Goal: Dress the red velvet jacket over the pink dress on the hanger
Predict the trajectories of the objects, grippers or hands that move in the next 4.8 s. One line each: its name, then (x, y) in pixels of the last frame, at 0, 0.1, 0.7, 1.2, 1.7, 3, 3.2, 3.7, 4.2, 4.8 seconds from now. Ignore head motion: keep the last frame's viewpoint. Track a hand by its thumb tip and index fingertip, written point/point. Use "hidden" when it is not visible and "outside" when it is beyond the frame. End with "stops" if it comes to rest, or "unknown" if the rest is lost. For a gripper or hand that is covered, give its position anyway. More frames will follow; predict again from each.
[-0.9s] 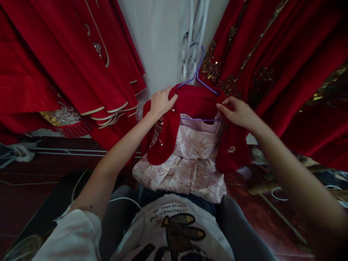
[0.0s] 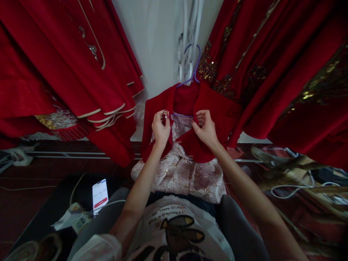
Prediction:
red velvet jacket: (193, 109) (192, 113) (189, 117) (189, 117) (190, 118) (188, 122) stops
left hand: (166, 117)/(166, 110) (172, 119)/(174, 115) (181, 123)/(183, 123) (181, 124)/(185, 123) (192, 124)/(190, 122) (169, 134)/(164, 130) (168, 132)/(165, 129) (169, 132)/(170, 127) (169, 131)/(170, 126) (163, 135)/(163, 130)
right hand: (193, 123)/(197, 116) (191, 122)/(195, 116) (187, 127)/(192, 119) (189, 123)/(190, 119) (196, 122)/(195, 114) (213, 137)/(217, 133) (208, 143)/(213, 135) (173, 132)/(172, 128) (174, 128)/(173, 127) (181, 133)/(178, 131)

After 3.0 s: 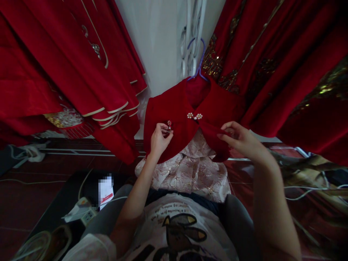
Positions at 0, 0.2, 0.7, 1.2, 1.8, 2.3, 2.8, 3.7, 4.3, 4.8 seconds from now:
left hand: (171, 132)/(166, 128) (171, 130)/(168, 127) (172, 130)/(172, 125) (172, 129)/(173, 124) (166, 133)/(166, 128) (163, 149)/(168, 145) (171, 151)/(173, 149) (173, 150)/(173, 148) (173, 150)/(173, 148) (167, 140)/(169, 137)
right hand: (218, 135)/(222, 130) (212, 141)/(217, 132) (176, 130)/(175, 126) (176, 126)/(175, 124) (184, 131)/(181, 129) (188, 149)/(190, 140) (192, 154)/(190, 148) (176, 146)/(175, 144) (177, 147)/(175, 145) (185, 138)/(183, 138)

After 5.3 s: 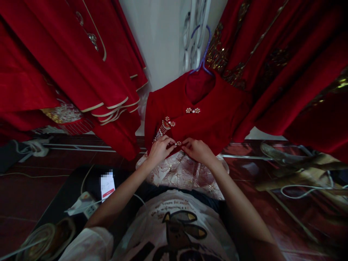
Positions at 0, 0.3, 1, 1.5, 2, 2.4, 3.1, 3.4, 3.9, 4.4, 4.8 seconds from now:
red velvet jacket: (192, 117) (192, 117) (192, 117) (192, 117) (193, 118) (193, 118) (195, 119) (196, 119) (201, 92) (202, 96) (204, 107)
pink brocade dress: (184, 173) (184, 173) (184, 173) (184, 173) (184, 173) (184, 173) (184, 173) (184, 173) (184, 173) (189, 154) (190, 154)
left hand: (175, 146)/(176, 144) (176, 146)/(175, 146) (176, 146)/(174, 145) (176, 142)/(174, 135) (172, 126)/(172, 124) (183, 123)/(184, 119) (197, 113)/(197, 113) (198, 110)/(195, 109) (170, 96)/(166, 103) (159, 94)/(159, 93) (157, 95)/(158, 98)
right hand: (183, 148)/(182, 144) (180, 146)/(180, 144) (179, 146)/(179, 144) (181, 149)/(182, 147) (186, 150)/(186, 148) (188, 153)/(188, 150) (196, 149)/(193, 147) (204, 105)/(203, 97) (221, 100)/(236, 95) (238, 87)/(245, 97) (244, 85)/(243, 104)

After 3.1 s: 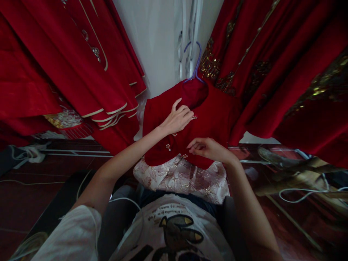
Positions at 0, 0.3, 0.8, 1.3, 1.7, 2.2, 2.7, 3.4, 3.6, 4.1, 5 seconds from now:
red velvet jacket: (190, 123) (191, 123) (195, 98) (196, 102) (198, 112) (152, 135) stops
pink brocade dress: (182, 177) (182, 177) (182, 177) (185, 157) (186, 157) (186, 156) (183, 163) (184, 161) (184, 161) (184, 160) (183, 157)
purple wire hanger: (195, 78) (195, 78) (195, 78) (195, 78) (195, 78) (195, 78) (195, 78) (194, 89) (191, 89) (191, 87) (194, 86)
left hand: (192, 117)/(192, 118) (192, 115)/(190, 114) (167, 102)/(163, 108) (156, 100)/(156, 99) (154, 102)/(155, 104) (149, 100)/(149, 106) (160, 125)/(161, 126) (170, 123)/(170, 123) (166, 122)/(166, 122) (167, 123)/(166, 124) (137, 112)/(139, 119)
right hand: (191, 152)/(188, 150) (196, 110)/(196, 103) (213, 106)/(227, 101) (227, 95)/(236, 103) (233, 93)/(234, 110) (248, 102)/(245, 99) (235, 136)/(231, 136) (253, 127)/(251, 126) (259, 123)/(258, 120) (256, 112)/(256, 108) unknown

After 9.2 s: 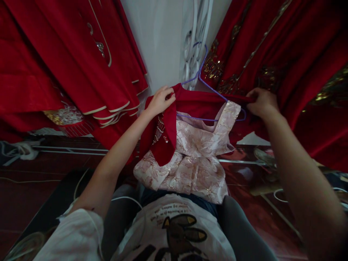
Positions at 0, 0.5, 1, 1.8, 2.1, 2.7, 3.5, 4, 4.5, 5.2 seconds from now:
red velvet jacket: (182, 107) (192, 110) (197, 118) (192, 120) stops
purple wire hanger: (199, 87) (200, 87) (201, 79) stops
left hand: (174, 95)/(172, 99) (177, 97)/(174, 101) (179, 109)/(177, 109) (185, 122)/(182, 121) (187, 123)/(184, 122) (193, 123)/(191, 119) (194, 124)/(194, 121) (181, 123)/(184, 123) (169, 129)/(167, 126) (167, 126)/(164, 123)
right hand: (249, 104)/(246, 97) (223, 121)/(220, 118) (199, 126)/(197, 119) (194, 132)/(195, 119) (200, 126)/(197, 119) (195, 121)/(193, 116) (192, 122)/(196, 118) (193, 142)/(198, 120) (212, 151)/(215, 139) (172, 132)/(174, 126)

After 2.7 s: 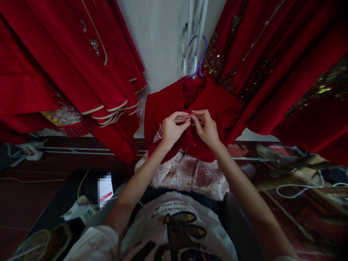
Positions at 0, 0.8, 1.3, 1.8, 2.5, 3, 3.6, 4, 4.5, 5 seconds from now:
left hand: (191, 120)/(189, 116) (192, 121)/(192, 119) (179, 121)/(183, 121) (168, 127)/(166, 124) (166, 124)/(163, 121) (170, 126)/(168, 123) (166, 130)/(164, 124) (170, 153)/(171, 150) stops
right hand: (193, 118)/(192, 114) (191, 119)/(195, 116) (192, 140)/(197, 117) (211, 149)/(213, 136) (171, 130)/(173, 124) (171, 125)/(170, 123) (179, 127)/(176, 126) (186, 147)/(187, 144) (181, 155)/(184, 149) (173, 148)/(174, 145)

